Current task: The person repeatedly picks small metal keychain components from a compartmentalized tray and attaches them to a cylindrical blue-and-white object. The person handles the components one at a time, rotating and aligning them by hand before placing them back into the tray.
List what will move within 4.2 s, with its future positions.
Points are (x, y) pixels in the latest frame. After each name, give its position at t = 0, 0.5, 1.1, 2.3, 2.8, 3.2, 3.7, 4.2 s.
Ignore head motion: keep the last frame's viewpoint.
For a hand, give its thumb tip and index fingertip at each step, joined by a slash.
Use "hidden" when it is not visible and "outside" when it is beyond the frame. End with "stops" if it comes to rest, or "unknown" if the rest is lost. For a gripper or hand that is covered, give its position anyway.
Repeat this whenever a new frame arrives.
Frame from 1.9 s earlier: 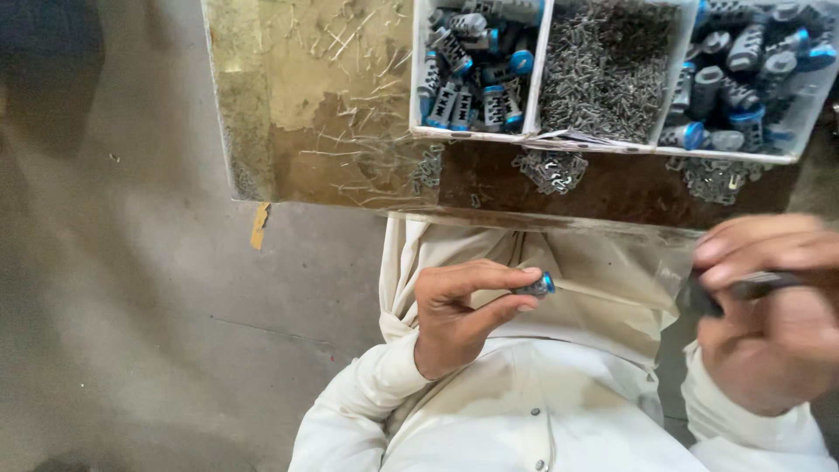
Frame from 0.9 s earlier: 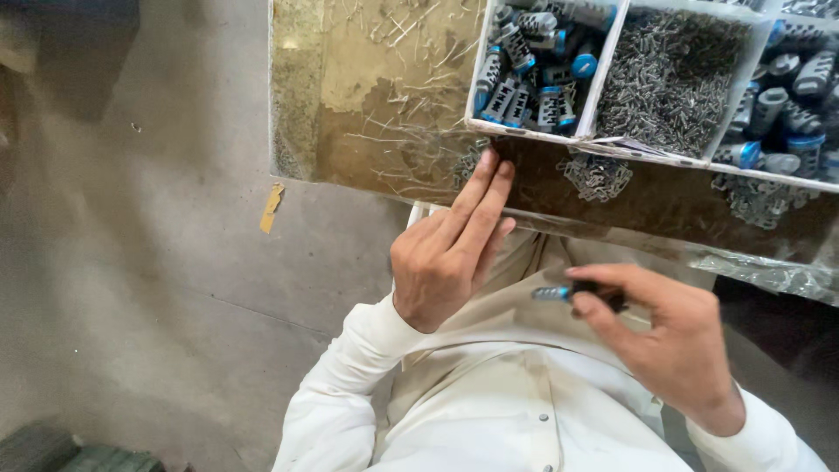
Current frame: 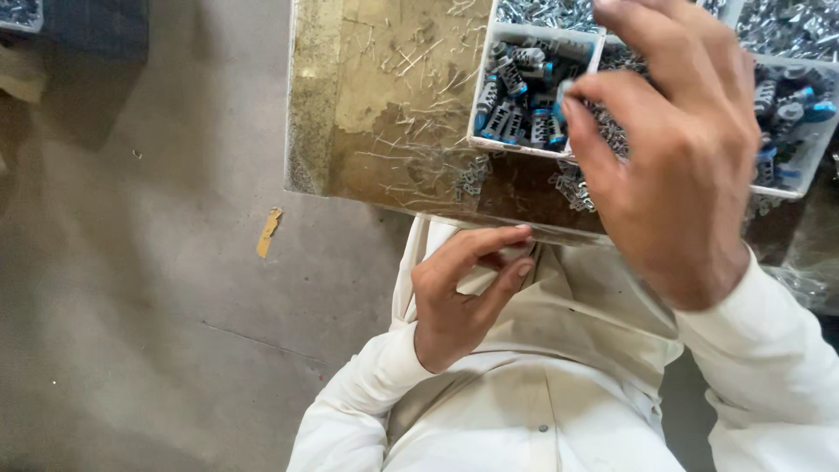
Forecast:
grey lock cylinder with blue cap: (565, 100) (574, 255) (683, 52) (699, 35) (700, 35) (694, 33) (694, 31) (689, 37)
left hand: (527, 265)/(520, 223) (564, 288)/(567, 236) (642, 96)/(682, 29) (667, 103)/(715, 24) (666, 99)/(717, 24) (668, 98)/(716, 21) stops
right hand: (582, 139)/(588, 122) (591, 264)/(606, 240) (681, 117)/(704, 83) (693, 115)/(721, 104) (693, 117)/(716, 106) (705, 112)/(722, 103) (714, 129)/(732, 120) (707, 109)/(726, 100)

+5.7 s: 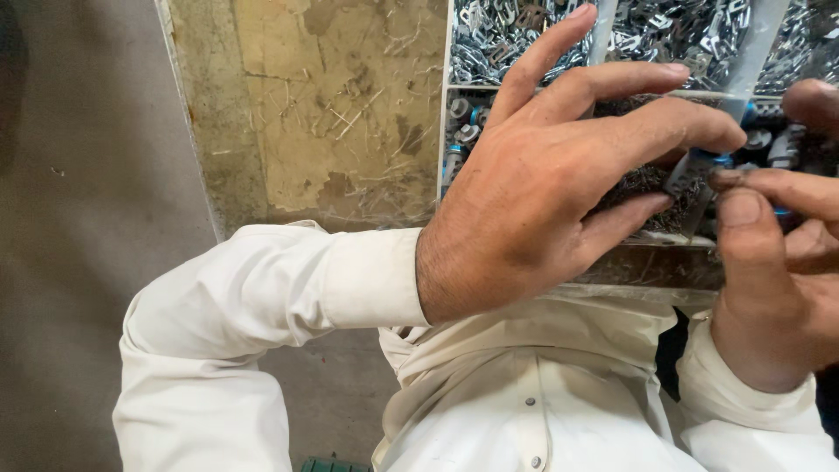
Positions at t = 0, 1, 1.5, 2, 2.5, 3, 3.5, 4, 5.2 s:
grey lock cylinder with blue cap: (696, 172) (697, 172) (697, 173) (691, 179) (698, 159) (701, 169) (698, 174) (702, 158) (592, 383)
left hand: (661, 202)/(729, 137) (655, 190)/(748, 155) (665, 201)/(740, 138) (660, 198)/(738, 142) (670, 195)/(738, 127) (668, 210)/(739, 131) (667, 215)/(733, 133) (667, 197)/(735, 125) (587, 409)/(592, 363)
right hand: (723, 198)/(733, 185) (721, 190)/(737, 178) (713, 205)/(725, 197) (706, 201)/(729, 194) (664, 203)/(700, 184) (713, 186)/(729, 183) (710, 174)/(729, 180) (711, 182)/(727, 196) outside

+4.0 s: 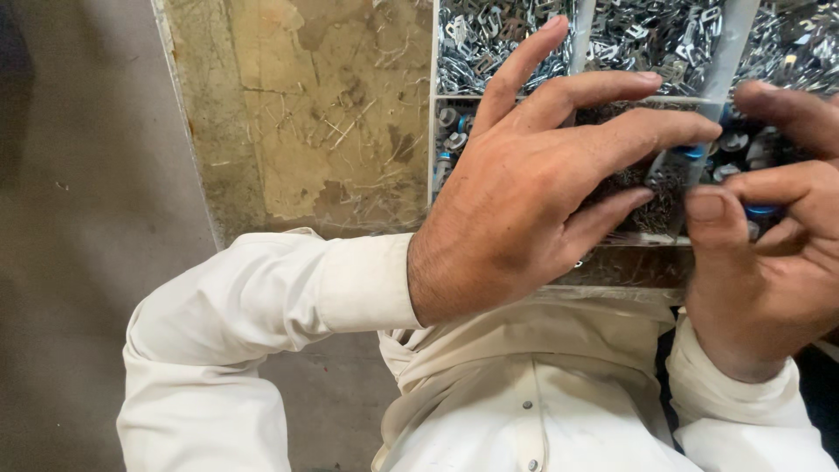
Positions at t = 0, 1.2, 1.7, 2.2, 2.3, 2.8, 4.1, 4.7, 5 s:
grey lock cylinder with blue cap: (676, 164) (585, 384) (590, 381) (574, 346) (573, 343) (576, 346) (577, 344) (556, 334) (557, 328)
bunch of black-headed keys: hidden hidden (801, 264) (782, 277) stops
left hand: (646, 201)/(704, 132) (581, 410)/(585, 365) (589, 408)/(591, 360) (572, 371)/(573, 324) (571, 371)/(572, 323) (579, 373)/(576, 321) (570, 369)/(578, 319) (556, 363)/(556, 306) (557, 360)/(556, 304)
right hand: (686, 186)/(705, 199) outside (793, 242)/(816, 241) (683, 307)/(702, 291) (668, 302)/(683, 283) (653, 323)/(667, 318) (596, 358)/(594, 344) (621, 307)/(619, 289) (619, 302)/(619, 281)

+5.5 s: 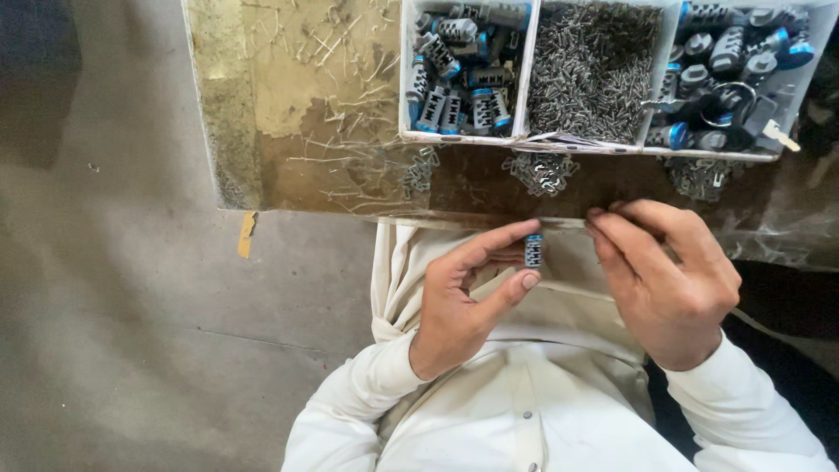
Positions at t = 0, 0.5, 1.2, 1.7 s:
right hand: (593, 229)/(600, 210) (580, 267)/(592, 252) (593, 245)/(592, 223) (587, 230)/(598, 211)

